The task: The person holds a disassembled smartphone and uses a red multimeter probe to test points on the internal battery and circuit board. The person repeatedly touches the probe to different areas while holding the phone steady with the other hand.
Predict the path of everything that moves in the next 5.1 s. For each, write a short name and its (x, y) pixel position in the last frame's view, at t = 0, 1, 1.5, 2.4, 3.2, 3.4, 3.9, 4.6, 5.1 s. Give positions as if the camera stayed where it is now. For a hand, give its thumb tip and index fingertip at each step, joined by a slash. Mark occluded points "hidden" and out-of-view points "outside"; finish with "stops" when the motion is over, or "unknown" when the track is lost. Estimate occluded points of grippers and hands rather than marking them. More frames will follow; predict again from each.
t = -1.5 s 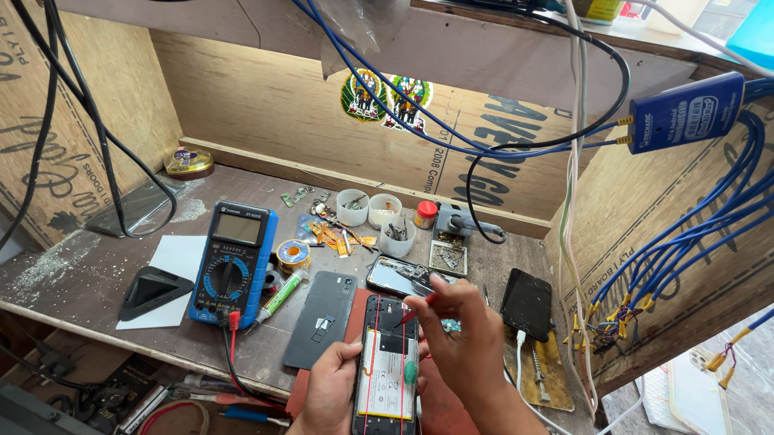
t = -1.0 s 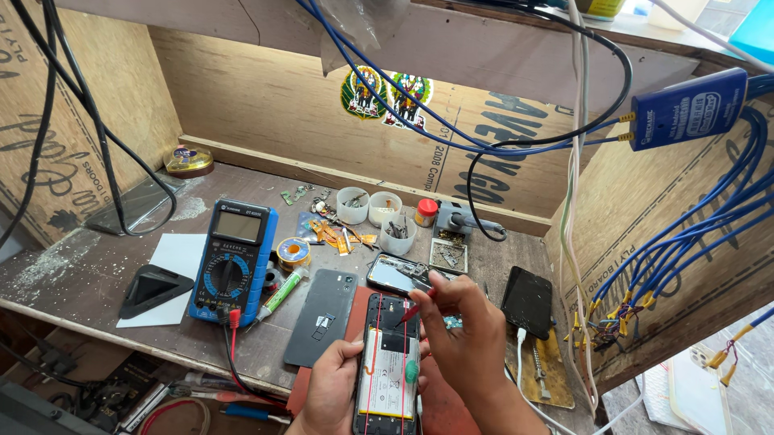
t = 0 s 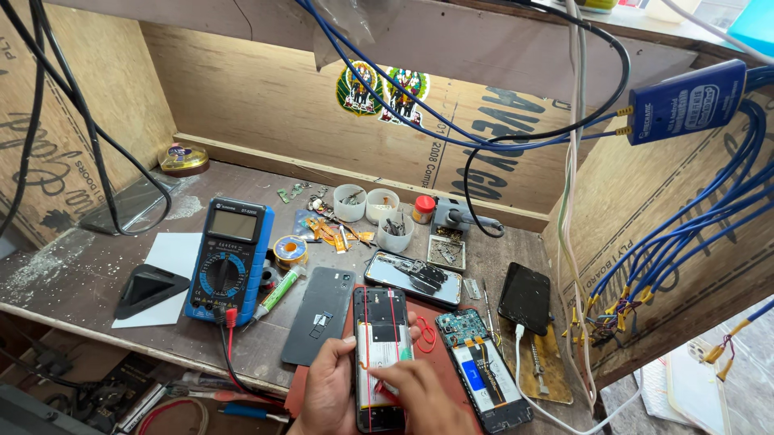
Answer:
opened smartphone with red rubber bands: (382, 353) (421, 334) (366, 350) (361, 354) (376, 367) stops
small red probe-like screwdriver: (440, 324) (480, 362) (453, 346) (401, 315) (422, 299) (419, 298) (419, 295) (431, 277) (418, 280)
left hand: (351, 336)/(399, 317) (366, 336)/(386, 297) (326, 322)/(372, 301) (298, 319)/(376, 298) (341, 322)/(395, 319) (344, 322)/(394, 320) (345, 322)/(398, 321) (341, 318)/(402, 317) (344, 322)/(400, 325)
right hand: (399, 399)/(377, 368) (461, 383)/(458, 337) (385, 419)/(385, 381) (403, 334)/(396, 300) (392, 309)/(417, 281) (388, 311)/(414, 280) (392, 307)/(414, 284) (421, 282)/(460, 246) (410, 291)/(438, 247)

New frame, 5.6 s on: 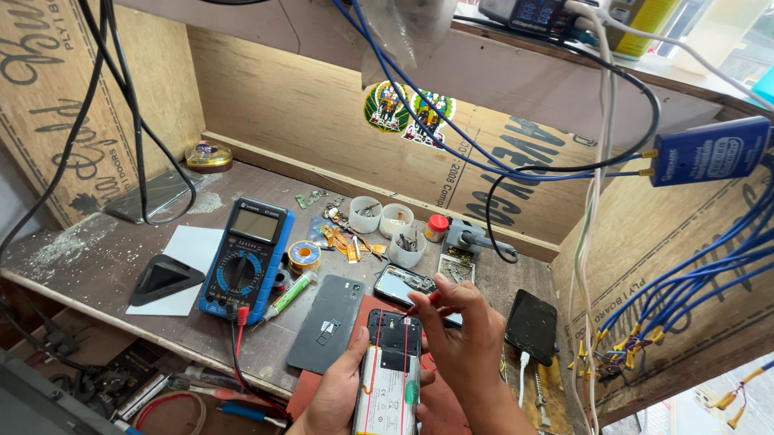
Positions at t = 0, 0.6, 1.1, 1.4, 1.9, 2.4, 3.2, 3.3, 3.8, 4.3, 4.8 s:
opened smartphone with red rubber bands: (389, 376) (392, 376) (392, 377) (392, 377) (388, 378) (374, 367) (366, 360) (365, 359) (377, 370) (383, 371) (384, 373)
small red probe-like screwdriver: (421, 304) (425, 295) (420, 308) (430, 296) (417, 308) (451, 284) (408, 333) (409, 332) (436, 328) (425, 336) (434, 327)
left hand: (359, 331)/(418, 345) (362, 330)/(416, 338) (362, 330)/(423, 341) (364, 328)/(429, 347) (362, 331)/(418, 338) (334, 332)/(389, 321) (317, 329)/(378, 311) (316, 325)/(379, 311) (340, 333)/(389, 331) (344, 333)/(381, 332) (346, 333)/(391, 335)
right hand: (414, 300)/(435, 271) (421, 307)/(437, 280) (420, 296)/(448, 279) (422, 299)/(447, 276) (419, 292)/(443, 278) (447, 294)/(480, 249) (401, 348)/(400, 323) (401, 353)/(406, 321) (414, 342)/(446, 312) (412, 345)/(436, 321) (418, 342)/(430, 324)

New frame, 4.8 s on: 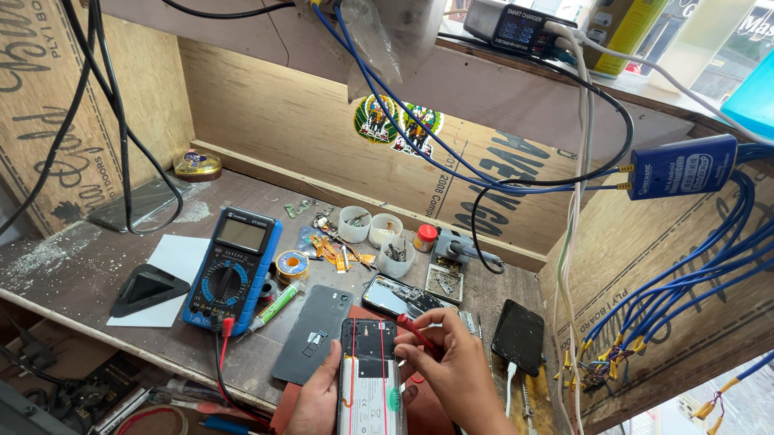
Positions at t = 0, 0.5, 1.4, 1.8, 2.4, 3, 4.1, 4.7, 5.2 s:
opened smartphone with red rubber bands: (370, 381) (368, 378) (369, 380) (369, 380) (368, 378) (368, 377) (349, 370) (356, 372) (367, 379)
small red probe-like screwdriver: (418, 334) (437, 320) (421, 334) (424, 330) (424, 316) (416, 333) (392, 344) (430, 322) (427, 316)
left hand: (331, 340)/(377, 342) (330, 338)/(388, 330) (333, 342)/(384, 341) (330, 342)/(390, 334) (329, 338)/(391, 330) (331, 338)/(380, 334) (305, 341)/(363, 324) (317, 332)/(368, 324) (331, 340)/(378, 336)
right hand: (403, 348)/(415, 330) (428, 328)/(464, 285) (401, 342)/(441, 307) (414, 335)/(440, 307) (415, 335)/(432, 303) (433, 324)/(441, 303) (390, 358)/(374, 320) (409, 334)/(436, 296) (399, 330)/(430, 299)

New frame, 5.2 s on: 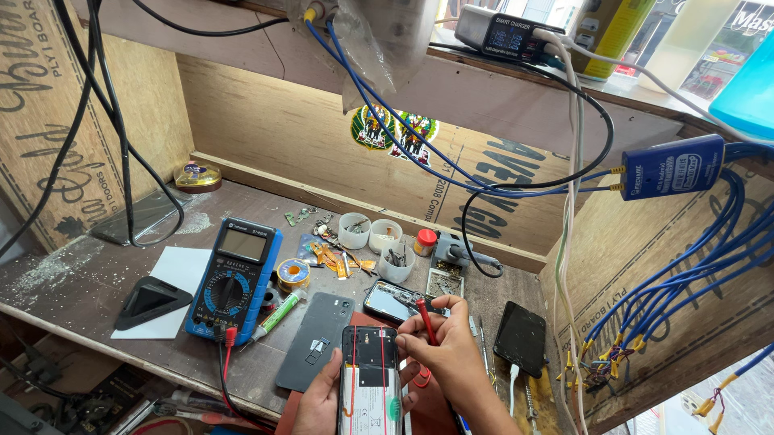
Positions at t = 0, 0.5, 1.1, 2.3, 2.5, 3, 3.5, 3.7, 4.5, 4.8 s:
opened smartphone with red rubber bands: (370, 387) (373, 388) (369, 385) (370, 389) (368, 387) (370, 388) (371, 388) (370, 389) (354, 386) (356, 391)
small red probe-like screwdriver: (428, 323) (426, 319) (447, 301) (414, 313) (412, 317) (418, 318) (419, 322) (417, 322) (410, 329) (406, 348)
left hand: (333, 349)/(380, 344) (339, 349)/(390, 341) (333, 347)/(387, 331) (338, 347)/(390, 333) (336, 348)/(392, 338) (338, 344)/(391, 340) (338, 348)/(395, 340) (337, 349)/(392, 337) (312, 351)/(366, 323) (316, 353)/(374, 332)
right hand: (400, 337)/(431, 305) (400, 340)/(422, 311) (444, 308)/(472, 274) (414, 324)/(427, 294) (408, 320)/(434, 293) (413, 313)/(440, 298) (417, 308)/(446, 299) (419, 305)/(443, 296) (412, 341)/(411, 307) (396, 369)/(398, 328)

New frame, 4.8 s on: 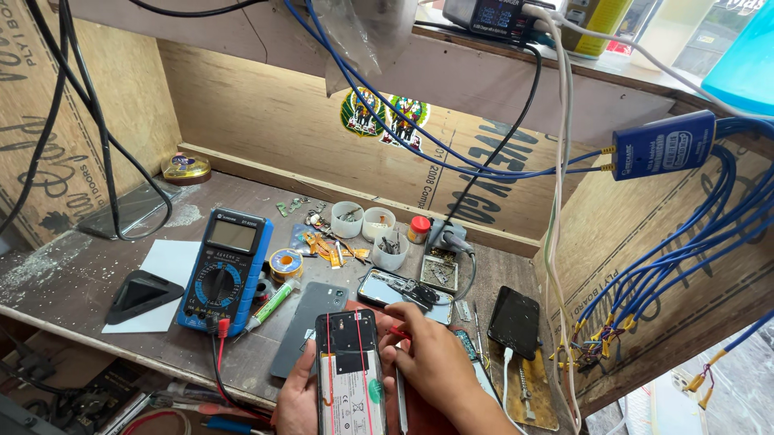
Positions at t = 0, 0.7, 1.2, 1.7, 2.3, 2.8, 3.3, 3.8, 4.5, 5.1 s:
small red probe-like screwdriver: (400, 332) (416, 313) (365, 323) (378, 304) (379, 313) (378, 313) (377, 312) (364, 310) (367, 320) (361, 318)
left hand: (310, 338)/(368, 317) (325, 327)/(387, 327) (337, 335)/(377, 320) (332, 335)/(380, 329) (334, 335)/(375, 328) (333, 334)/(374, 327) (337, 333)/(380, 331) (335, 333)/(377, 333) (338, 332)/(387, 337) (339, 334)/(383, 336)
right hand: (391, 353)/(392, 312) (392, 328)/(420, 301) (348, 343)/(371, 313) (384, 318)/(373, 283) (379, 320)/(402, 275) (376, 320)/(398, 277) (375, 319)/(395, 276) (361, 321)/(376, 281) (365, 305)/(384, 281) (362, 309)/(374, 282)

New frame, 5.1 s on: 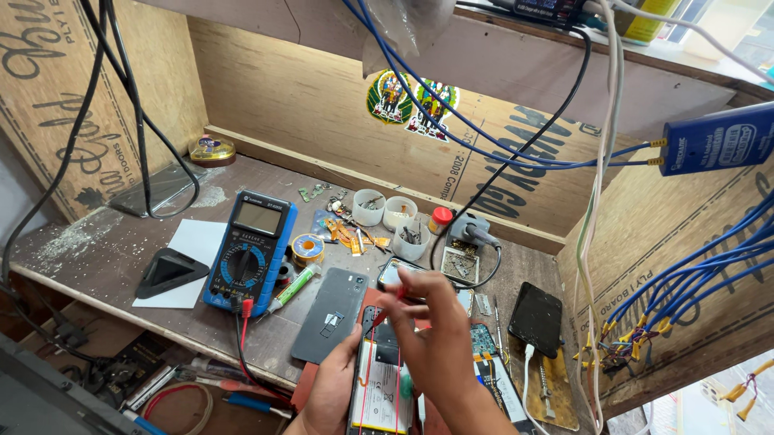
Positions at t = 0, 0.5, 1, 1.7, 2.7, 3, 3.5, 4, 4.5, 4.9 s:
opened smartphone with red rubber bands: (381, 371) (366, 359) (372, 365) (381, 371) stops
small red probe-like screwdriver: (386, 311) (425, 317) (412, 315) (393, 313) (436, 283) (417, 295) (413, 297) (397, 300) (396, 311) (403, 294)
left hand: (361, 324)/(405, 329) (327, 316)/(387, 302) (334, 320)/(397, 312) (355, 330)/(400, 331) (354, 324)/(409, 327) (356, 325)/(407, 332) (355, 326)/(400, 326) (360, 326)/(407, 334) stops
right hand: (387, 301)/(400, 274) (423, 335)/(417, 306) (406, 349)/(399, 306) (388, 330)/(403, 305) (429, 298)/(445, 253) (416, 298)/(439, 263) (412, 299)/(433, 264) (387, 298)/(407, 273) (400, 292)/(424, 281) (400, 299)/(423, 279)

